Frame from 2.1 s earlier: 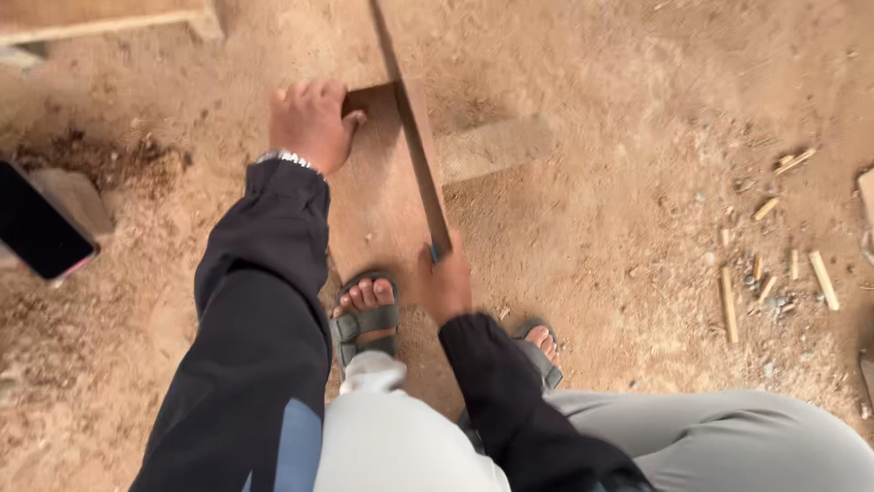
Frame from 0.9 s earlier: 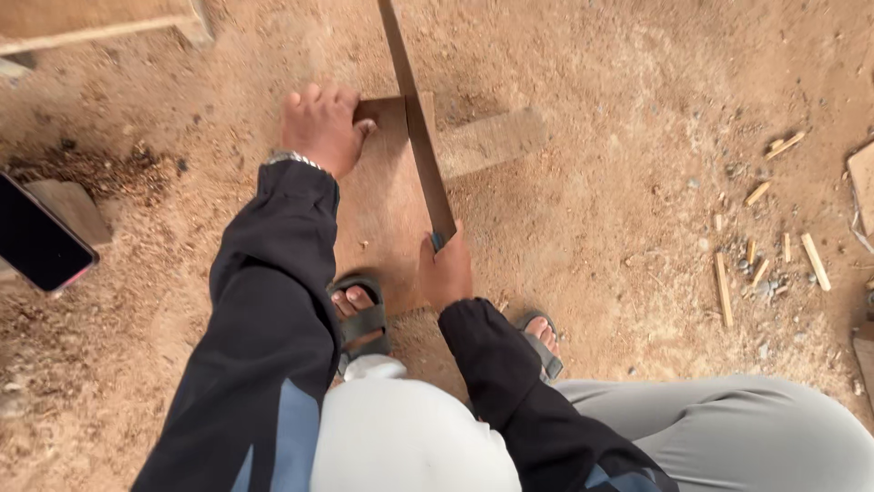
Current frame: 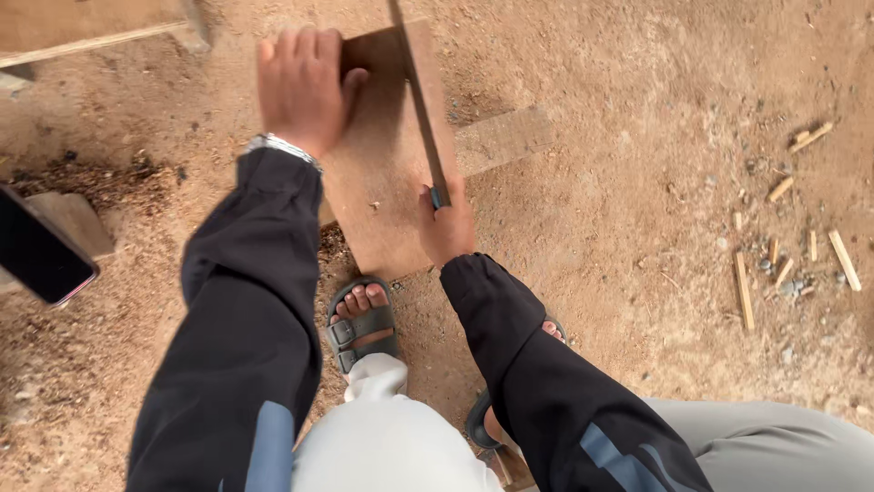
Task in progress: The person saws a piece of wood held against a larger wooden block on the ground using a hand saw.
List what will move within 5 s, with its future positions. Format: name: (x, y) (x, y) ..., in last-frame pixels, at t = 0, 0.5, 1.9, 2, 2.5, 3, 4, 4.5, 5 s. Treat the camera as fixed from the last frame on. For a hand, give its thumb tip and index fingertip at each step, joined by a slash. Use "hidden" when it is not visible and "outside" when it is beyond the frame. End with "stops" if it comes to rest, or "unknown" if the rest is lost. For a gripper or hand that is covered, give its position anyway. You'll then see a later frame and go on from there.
hand saw: (414, 85) (404, 75) (401, 66) (416, 97) (418, 111) (429, 141) (426, 86) (437, 93) (489, 79)
reddish plywood board: (376, 156) (375, 167) (369, 162) (378, 170) (377, 164) (382, 169) (379, 170) (393, 169) (387, 172)
left hand: (364, 67)/(328, 53) (372, 109)/(326, 60) (368, 93)/(324, 50) (368, 104)/(325, 51) (378, 105)/(328, 60) (377, 101)/(333, 56) (388, 91)/(357, 45) (392, 104)/(350, 57) (394, 106)/(351, 73)
right hand: (421, 192)/(434, 190) (419, 178)/(433, 164) (422, 173)/(440, 165) (432, 218)/(456, 196) (432, 225)/(448, 203) (439, 245)/(448, 242) (430, 181)/(462, 155) (444, 204)/(467, 172) (471, 189)/(481, 190)

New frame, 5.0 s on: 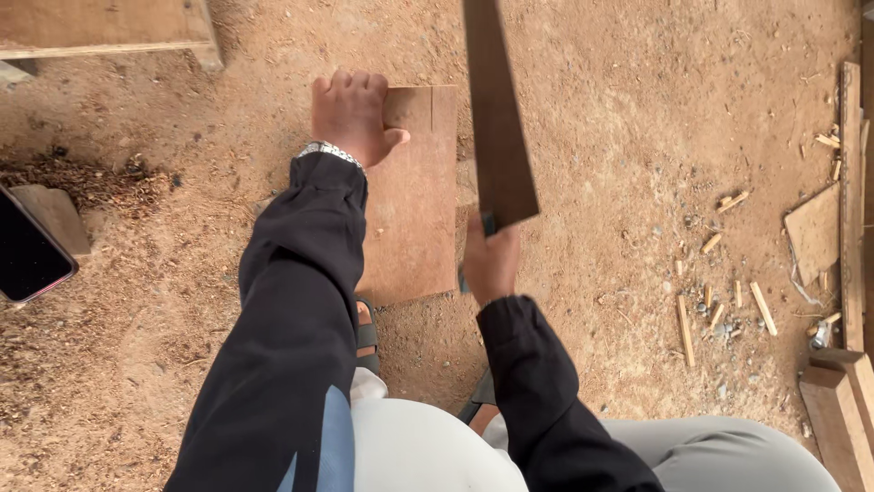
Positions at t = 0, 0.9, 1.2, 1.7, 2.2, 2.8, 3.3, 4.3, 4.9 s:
hand saw: (497, 123) (459, 121) (462, 122) (448, 125) (462, 124) (461, 131) (461, 137) (457, 143) (446, 102)
left hand: (406, 136)/(369, 102) (407, 138)/(379, 97) (408, 133)/(384, 87) (403, 135)/(379, 92) (403, 133)/(376, 93) (401, 131)/(374, 95) (402, 131)/(375, 91) stops
right hand: (473, 216)/(480, 218) (462, 231)/(466, 236) (463, 234)/(465, 239) (452, 232)/(458, 238) (460, 236)/(466, 229) (463, 244)/(471, 248) (462, 246)/(470, 257) (458, 247)/(465, 253) (435, 173)/(449, 154)

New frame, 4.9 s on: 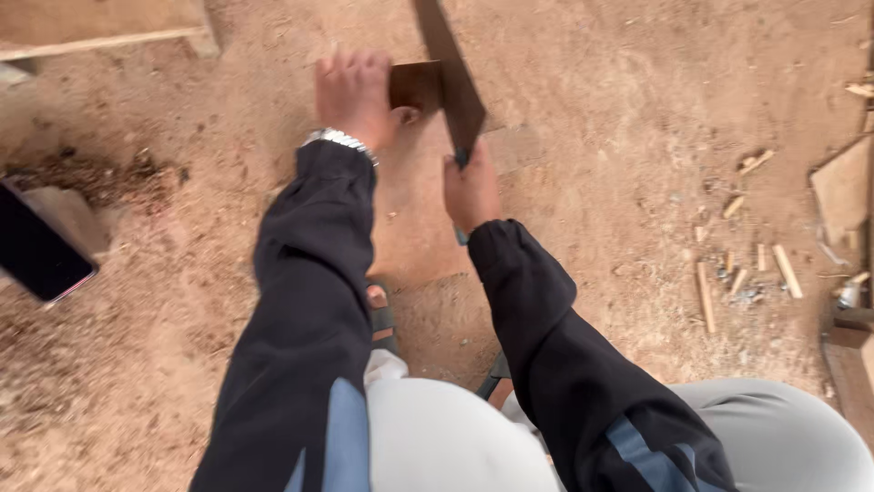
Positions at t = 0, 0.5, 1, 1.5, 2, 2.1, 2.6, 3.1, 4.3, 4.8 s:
hand saw: (453, 79) (446, 80) (435, 77) (445, 99) (439, 114) (437, 113) (438, 128) (444, 113) (429, 137) (446, 179)
black smartphone with pink case: (34, 243) (34, 243) (34, 243) (34, 243) (34, 243) (34, 243) (34, 243) (34, 243) (34, 243) (59, 226)
left hand: (412, 113)/(374, 69) (407, 109)/(381, 65) (403, 105)/(371, 63) (401, 121)/(369, 79) (403, 114)/(369, 68) (402, 113)/(363, 67) (399, 108)/(361, 62) (401, 110)/(371, 60) (400, 120)/(378, 67) (101, 222)/outside
right hand: (447, 156)/(461, 135) (438, 160)/(452, 150) (432, 156)/(446, 134) (438, 182)/(474, 154) (439, 212)/(453, 196) (436, 213)/(453, 198) (430, 228)/(436, 243) (438, 224)/(450, 218) (445, 253)/(448, 244) (447, 277)/(458, 269)

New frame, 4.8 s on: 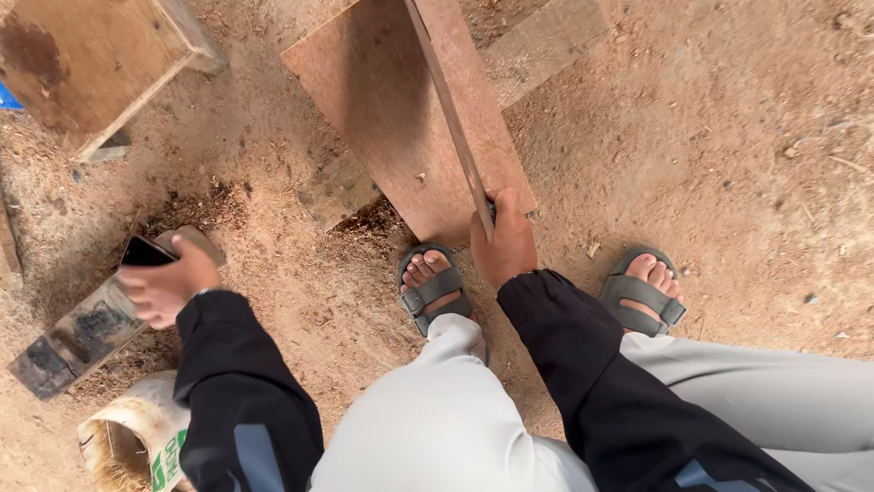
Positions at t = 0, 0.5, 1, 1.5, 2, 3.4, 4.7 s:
hand saw: (444, 96) (463, 97) (437, 95) (439, 62) (428, 25) (458, 72) (449, 55)
reddish plywood board: (410, 109) (410, 109) (410, 109) (420, 120) (423, 118) (425, 122) (416, 124)
black smartphone with pink case: (148, 257) (74, 315) hidden hidden hidden hidden hidden
left hand: (182, 241)/(114, 264) (127, 282)/(62, 297) (112, 223)/(96, 236) outside/(372, 34) outside/(365, 36) outside/(377, 27) outside/(374, 10)
right hand: (479, 210)/(490, 197) (490, 196)/(504, 190) (471, 208)/(486, 202) (480, 178)/(490, 168) (467, 145)/(480, 131) (487, 177)/(499, 153) (474, 151)/(489, 138)

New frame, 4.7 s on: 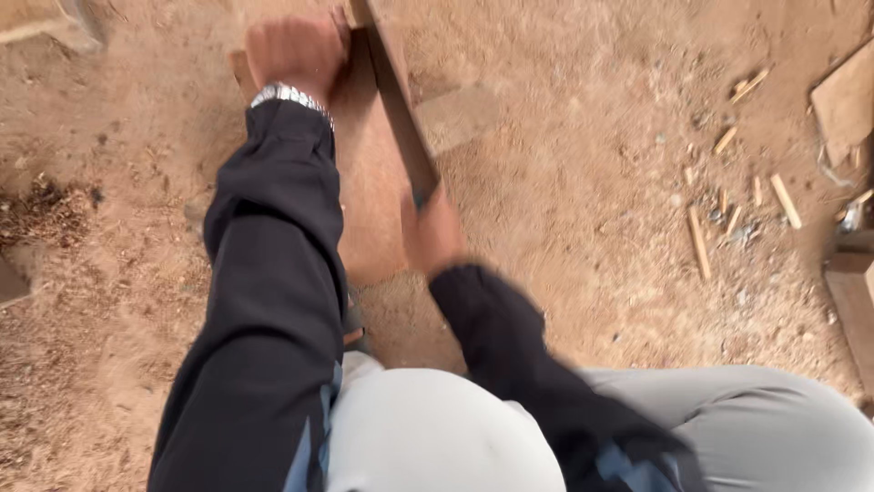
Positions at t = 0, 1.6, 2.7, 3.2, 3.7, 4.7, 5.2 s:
hand saw: (395, 102) (403, 128) (402, 111) (391, 79) (388, 86) (349, 69) (365, 66)
reddish plywood board: (348, 157) (341, 143) (358, 159) (349, 153) (344, 153) (319, 153) (311, 159)
left hand: outside/(322, 40) outside/(307, 19) (326, 16)/(316, 55) (320, 4)/(316, 32) (326, 2)/(309, 51) (289, 7)/(246, 51) (285, 12)/(238, 59)
right hand: (407, 194)/(419, 184) (418, 227)/(428, 229) (415, 212)/(432, 210) (396, 196)/(411, 178) (395, 191)/(411, 188) (373, 184)/(387, 182) (398, 168)/(404, 154)

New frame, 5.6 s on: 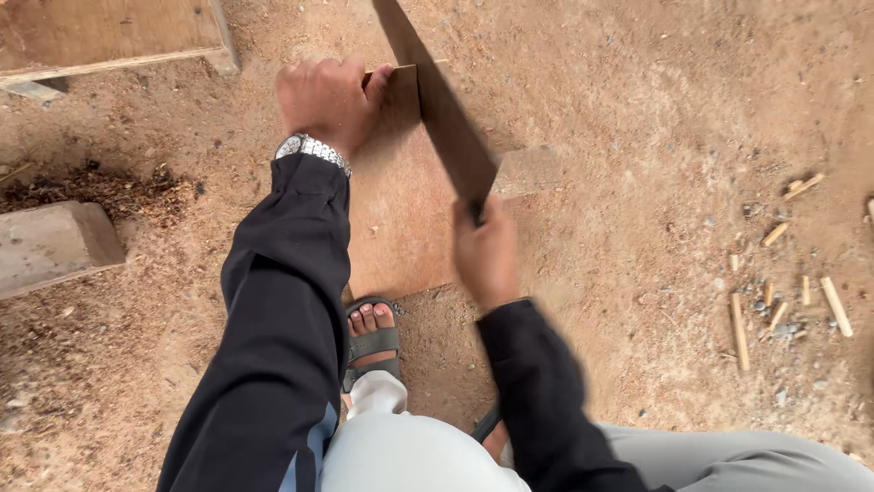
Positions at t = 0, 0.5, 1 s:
hand saw: (442, 116) (539, 131) (469, 175)
left hand: (390, 68)/(349, 94) (382, 67)/(347, 96) (377, 55)/(344, 84)
right hand: (453, 207)/(463, 200) (499, 224)/(496, 242) (494, 319)/(499, 347)

